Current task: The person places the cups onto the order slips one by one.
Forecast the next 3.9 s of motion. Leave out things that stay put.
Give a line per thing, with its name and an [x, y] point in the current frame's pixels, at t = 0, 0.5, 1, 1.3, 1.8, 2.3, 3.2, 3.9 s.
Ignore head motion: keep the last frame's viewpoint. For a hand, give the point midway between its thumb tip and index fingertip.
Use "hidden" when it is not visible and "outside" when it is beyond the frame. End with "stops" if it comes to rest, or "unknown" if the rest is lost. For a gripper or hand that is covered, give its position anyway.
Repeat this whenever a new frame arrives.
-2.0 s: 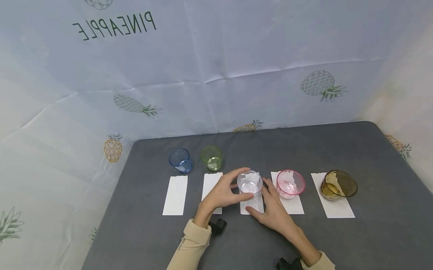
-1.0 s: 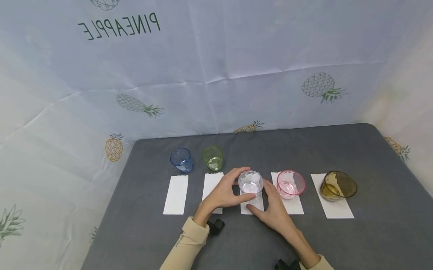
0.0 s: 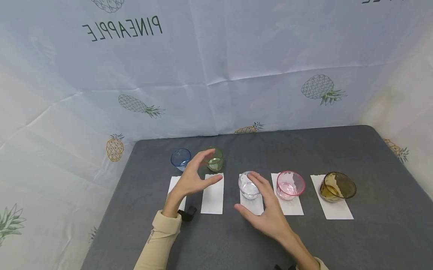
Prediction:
left hand: [217, 164] [208, 152] [209, 150] [211, 152] stops
right hand: [242, 193] [217, 194] [207, 196] [208, 196] [212, 196] [214, 196] stops

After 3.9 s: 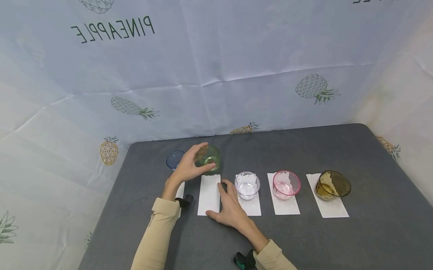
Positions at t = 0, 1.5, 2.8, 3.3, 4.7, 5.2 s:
green glass cup: [208, 158] [202, 174] [205, 186] stops
left hand: [210, 155] [204, 175] [208, 186] stops

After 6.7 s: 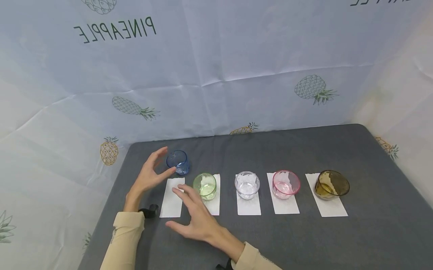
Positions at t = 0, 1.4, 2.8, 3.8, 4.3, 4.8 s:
blue glass cup: [178, 163] [178, 162] [172, 168] [166, 186] stops
left hand: [168, 159] [176, 160] [172, 166] [166, 186] stops
right hand: [167, 209] [174, 203] stops

